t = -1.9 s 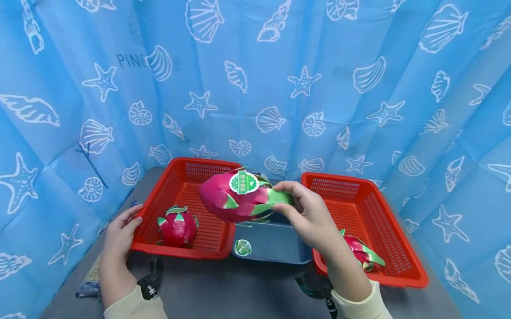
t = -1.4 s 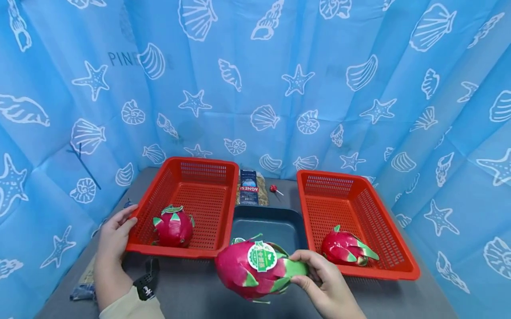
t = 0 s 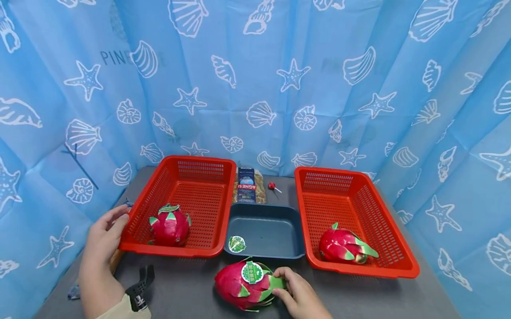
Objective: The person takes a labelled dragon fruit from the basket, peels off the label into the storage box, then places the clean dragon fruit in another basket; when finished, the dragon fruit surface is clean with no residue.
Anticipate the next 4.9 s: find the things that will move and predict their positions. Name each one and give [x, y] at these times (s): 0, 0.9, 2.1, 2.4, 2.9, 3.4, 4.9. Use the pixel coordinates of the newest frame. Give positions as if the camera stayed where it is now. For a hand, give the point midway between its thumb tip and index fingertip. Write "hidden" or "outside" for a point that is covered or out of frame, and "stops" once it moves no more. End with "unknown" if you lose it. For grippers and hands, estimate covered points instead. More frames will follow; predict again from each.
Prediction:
round green and white label: [252, 272] [251, 272] [251, 271] [250, 272] [252, 274] [251, 274] [242, 208]
left hand: [131, 210] [177, 230] [247, 283] stops
right hand: [276, 285] [275, 284] [275, 283] [272, 276] [265, 273] [261, 267] [252, 209]

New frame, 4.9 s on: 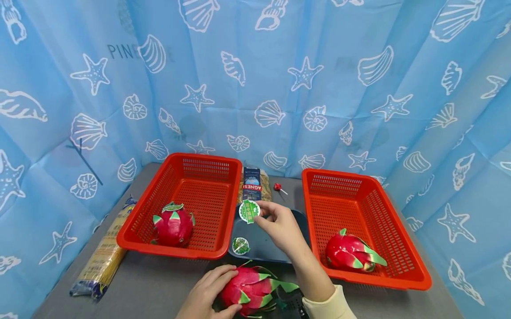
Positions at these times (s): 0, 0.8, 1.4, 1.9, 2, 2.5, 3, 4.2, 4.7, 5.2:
pink dragon fruit: hidden [248, 290] [247, 290] [247, 290] [247, 290] [250, 290] [250, 289] [258, 292] [276, 268] [309, 221]
round green and white label: [249, 211] [246, 218] [243, 223] stops
right hand: [259, 211] [255, 218] [253, 225] [255, 219] [256, 217] [262, 211] [304, 215] [425, 239] [416, 253] [416, 252]

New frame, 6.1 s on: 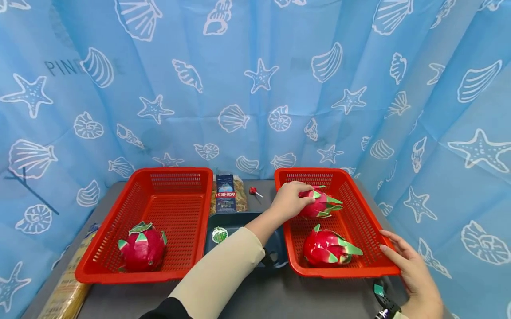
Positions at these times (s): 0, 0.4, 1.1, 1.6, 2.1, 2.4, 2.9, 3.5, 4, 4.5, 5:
pink dragon fruit: [313, 204] [316, 217] [314, 217] [307, 218] stops
left hand: [318, 194] [321, 210] [319, 208] [300, 217] [245, 225] [189, 217] [93, 212] [83, 233] [98, 237] stops
right hand: [384, 237] [386, 237] [385, 237] [386, 238] [385, 238] [385, 237] [383, 236] [390, 233] [398, 225] [374, 206] [308, 208]

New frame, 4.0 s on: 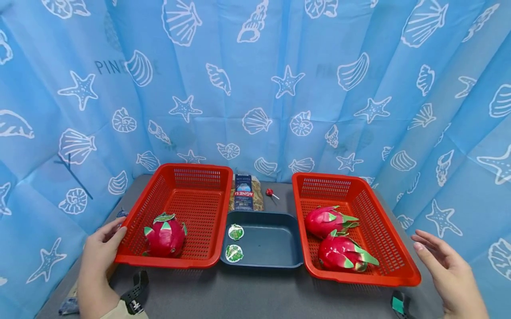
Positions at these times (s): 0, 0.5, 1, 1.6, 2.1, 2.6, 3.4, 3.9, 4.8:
pink dragon fruit: [165, 237] [165, 237] [165, 237] [165, 237] [165, 237] [161, 237] [168, 235] [176, 224] [237, 245]
round green and white label: [164, 217] [164, 217] [164, 217] [164, 217] [164, 217] [164, 218] [168, 215] [179, 203] [241, 221]
right hand: [419, 235] [395, 214] [328, 209] [250, 203] [193, 217] [171, 232] [178, 230] [190, 222] [262, 246]

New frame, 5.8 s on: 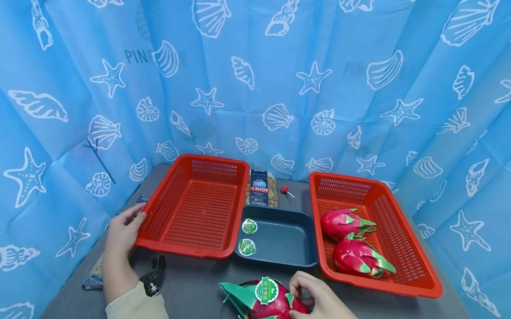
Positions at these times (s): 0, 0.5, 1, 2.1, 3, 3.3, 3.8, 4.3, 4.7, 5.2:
pink dragon fruit: [270, 304] [270, 297] [271, 298] [272, 298] [270, 301] [269, 301] [269, 298] [262, 296] stops
round green and white label: [266, 291] [264, 281] [263, 280] [266, 284] [265, 286] [265, 286] [272, 260] [268, 237] [269, 241] [269, 245]
left hand: [150, 207] [149, 209] [165, 198] [263, 285] [266, 292] [266, 292] [263, 291] [253, 287] stops
right hand: [295, 301] [291, 292] [289, 290] [292, 293] [271, 276] [268, 279] [275, 252] [277, 233] [276, 241] [277, 245]

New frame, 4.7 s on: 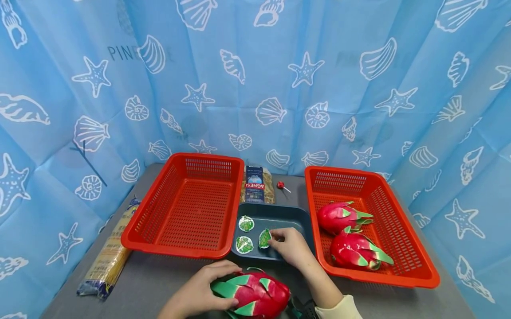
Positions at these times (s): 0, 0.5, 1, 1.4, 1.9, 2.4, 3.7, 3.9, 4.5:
right hand: [273, 238] [274, 242] [278, 239] [272, 231] [295, 220] [348, 209] [444, 239] [433, 241] [422, 245]

